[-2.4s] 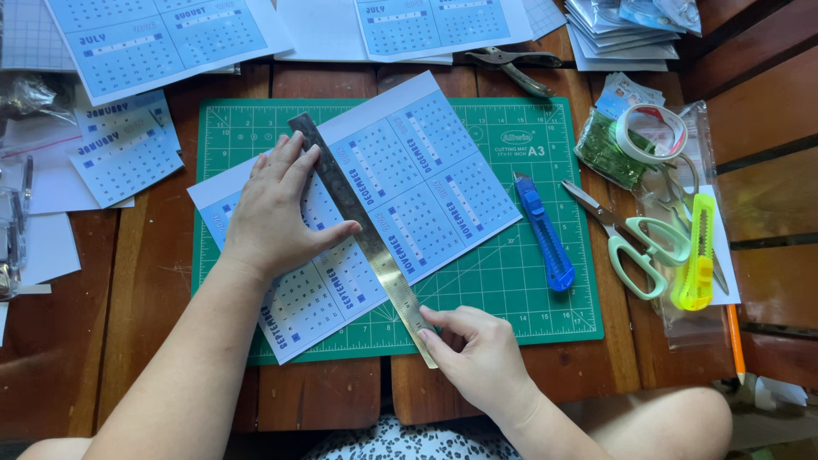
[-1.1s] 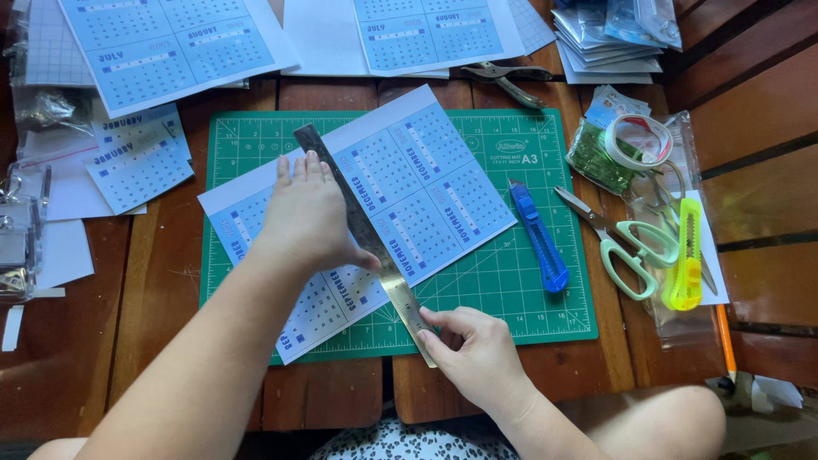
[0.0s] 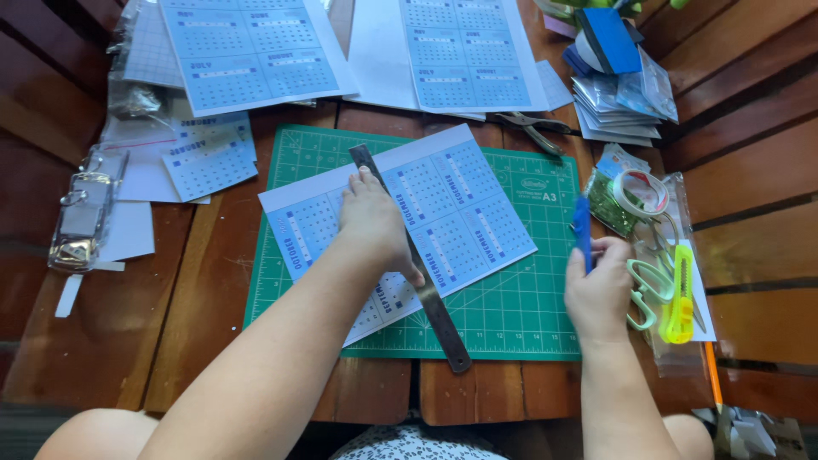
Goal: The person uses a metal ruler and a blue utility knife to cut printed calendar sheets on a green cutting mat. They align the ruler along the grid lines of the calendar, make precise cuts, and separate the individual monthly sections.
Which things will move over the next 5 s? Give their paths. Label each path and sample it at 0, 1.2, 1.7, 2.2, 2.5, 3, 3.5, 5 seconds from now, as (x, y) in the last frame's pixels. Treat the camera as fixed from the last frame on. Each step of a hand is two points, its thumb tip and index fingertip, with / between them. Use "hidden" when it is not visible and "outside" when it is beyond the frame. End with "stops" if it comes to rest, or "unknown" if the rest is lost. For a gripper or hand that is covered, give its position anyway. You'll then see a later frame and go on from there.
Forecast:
blue utility knife: (583, 234) (389, 179) (389, 178) (391, 184) (392, 189) (402, 212) (415, 235) (457, 324)
left hand: (409, 275)/(373, 182) (398, 226)/(401, 184) (391, 231)/(390, 187) (396, 240)/(385, 187) (393, 237)/(383, 187) (398, 246)/(382, 187) (402, 262)/(381, 187) (427, 291)/(379, 183)
right hand: (570, 253)/(589, 245) (400, 183)/(390, 161) (401, 181)/(385, 162) (402, 191)/(387, 172) (405, 198)/(391, 177) (415, 217)/(399, 194) (428, 247)/(414, 223) (474, 359)/(465, 320)

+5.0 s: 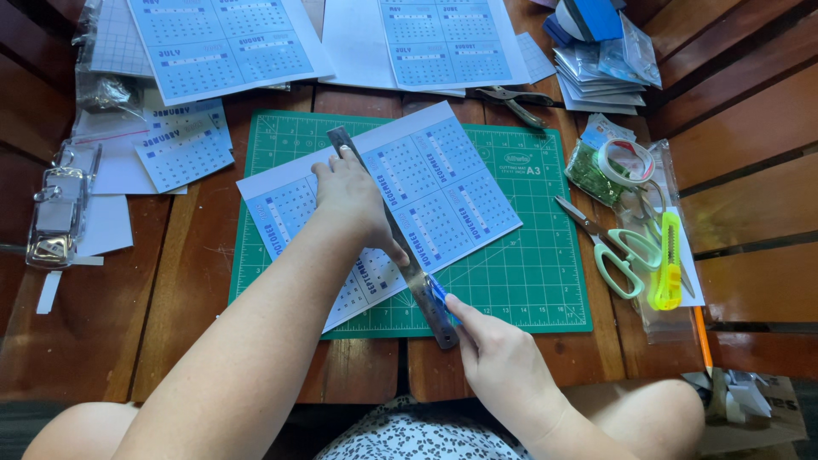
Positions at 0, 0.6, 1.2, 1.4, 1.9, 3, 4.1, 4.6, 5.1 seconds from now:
metal ruler: (394, 238) (394, 236) (395, 240) (396, 235) (393, 228) (386, 234) (445, 177) (405, 209) (407, 213)
blue utility knife: (442, 299) (567, 260) (582, 264) stops
September–October calendar sheet: (321, 240) (321, 240) (321, 242) (323, 239) (324, 236) (199, 224) (333, 226) stops
left hand: (412, 269)/(358, 164) (413, 264)/(354, 155) (352, 203)/(304, 154) (344, 208)/(292, 155) (333, 199)/(296, 153) (103, 246)/(101, 222) (303, 266)/(260, 221) (326, 243)/(293, 201) (406, 213)/(371, 157)
right hand: (461, 332)/(451, 295) (567, 280)/(573, 253) (460, 313)/(472, 289) (426, 333)/(442, 289) (438, 332)/(440, 282) (436, 314)/(431, 287) (476, 267)/(474, 231) (431, 279)/(431, 251) (440, 277)/(433, 249)

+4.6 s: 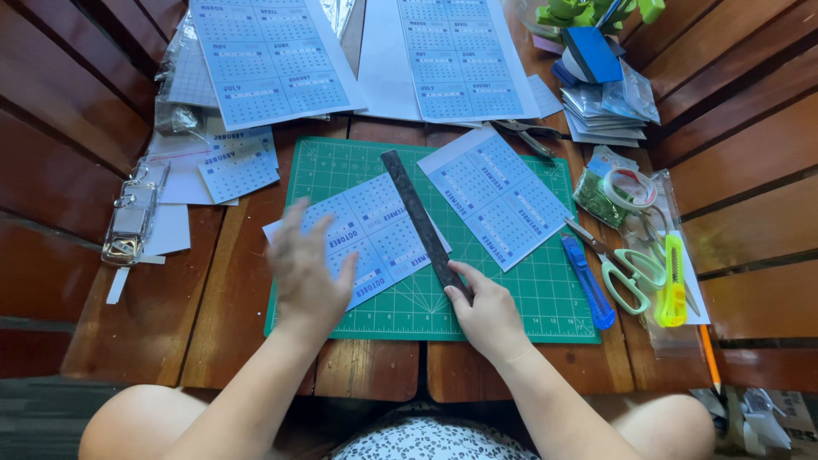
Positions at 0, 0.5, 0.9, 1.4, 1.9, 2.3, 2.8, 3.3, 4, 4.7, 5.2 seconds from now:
metal ruler: (426, 227) (427, 232) (430, 241) stops
left hand: (356, 253)/(331, 215) (427, 230)/(396, 180) (432, 233)/(394, 175) stops
right hand: (448, 290)/(448, 265) (457, 287)/(451, 263) (457, 308)/(462, 273) (468, 326)/(470, 293) stops

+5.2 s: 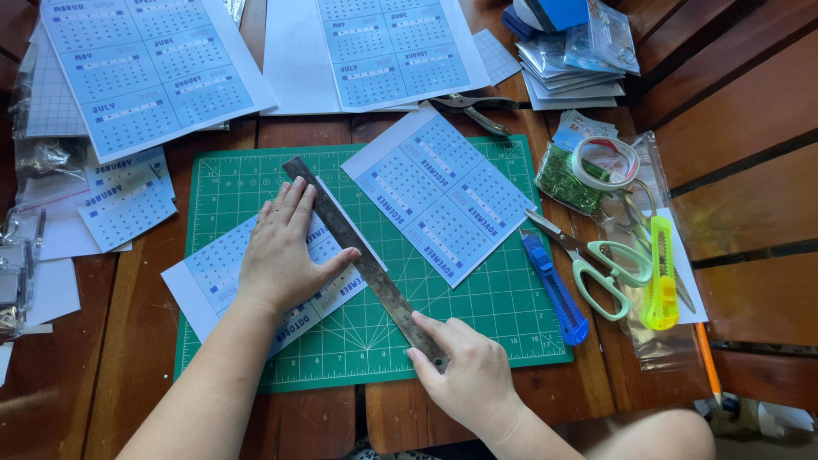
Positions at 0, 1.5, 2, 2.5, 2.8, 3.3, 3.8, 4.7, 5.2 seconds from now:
metal ruler: (366, 263) (368, 266) (369, 264) (362, 268) (363, 269) (362, 268) (347, 275) (360, 268) (356, 263)
blue utility knife: (553, 287) (553, 287) (549, 275) (455, 215) (332, 188) (327, 193) (327, 192) (354, 242) (390, 290)
September–October calendar sheet: hidden (276, 272) (276, 269) (268, 273) (269, 271) (270, 269) (253, 276) (262, 272) (262, 272)
right hand: (412, 352)/(415, 315) (412, 355)/(415, 314) (542, 293)/(562, 265) (459, 239)/(459, 199) (351, 204)/(336, 170) (343, 206)/(330, 178) (344, 199)/(327, 177) (377, 253)/(356, 226) (419, 308)/(394, 275)

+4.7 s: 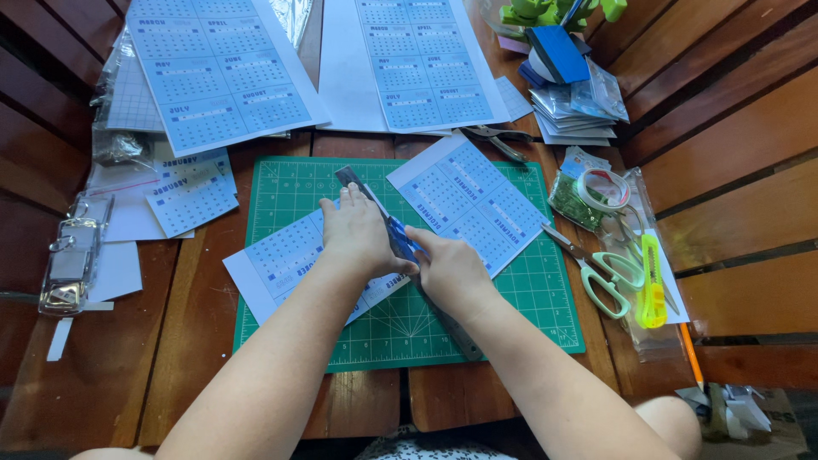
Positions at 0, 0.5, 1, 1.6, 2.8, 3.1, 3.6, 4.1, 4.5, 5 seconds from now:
metal ruler: (409, 264) (406, 260) (409, 263) (410, 264) (434, 241) (462, 237) (460, 254) (461, 252) (410, 262) (392, 265)
blue utility knife: (404, 241) (437, 283) (484, 309) (528, 276) (486, 297) (513, 299) (509, 305) (511, 305) (472, 314) (454, 296)
September–October calendar sheet: (322, 263) (323, 263) (321, 263) (323, 267) (281, 297) (322, 262) (318, 276) (322, 265) (327, 269) (330, 269)
left hand: (412, 267)/(366, 197) (421, 268)/(365, 198) (421, 274)/(364, 194) (412, 253)/(355, 192) (292, 236)/(284, 179) (266, 267)/(240, 230) (271, 341)/(267, 336) (324, 332)/(340, 298) (366, 302)/(342, 255) (392, 256)/(345, 191)
right hand: (422, 253)/(403, 229) (460, 301)/(438, 272) (490, 320)/(478, 292) (528, 300)/(533, 274) (489, 319)/(484, 304) (510, 317)/(503, 302) (505, 322)/(499, 311) (498, 322)/(493, 307) (458, 334)/(451, 333) (443, 322)/(436, 305)

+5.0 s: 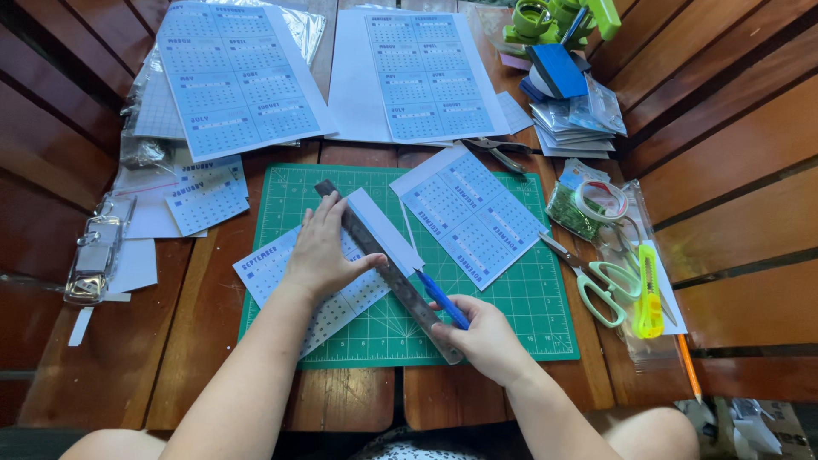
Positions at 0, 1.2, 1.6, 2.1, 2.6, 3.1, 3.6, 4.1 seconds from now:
blue utility knife: (444, 300) (458, 313) stops
right hand: (433, 326)/(428, 309) (451, 337)/(444, 331) (451, 337)/(444, 332) (452, 339)/(450, 339) stops

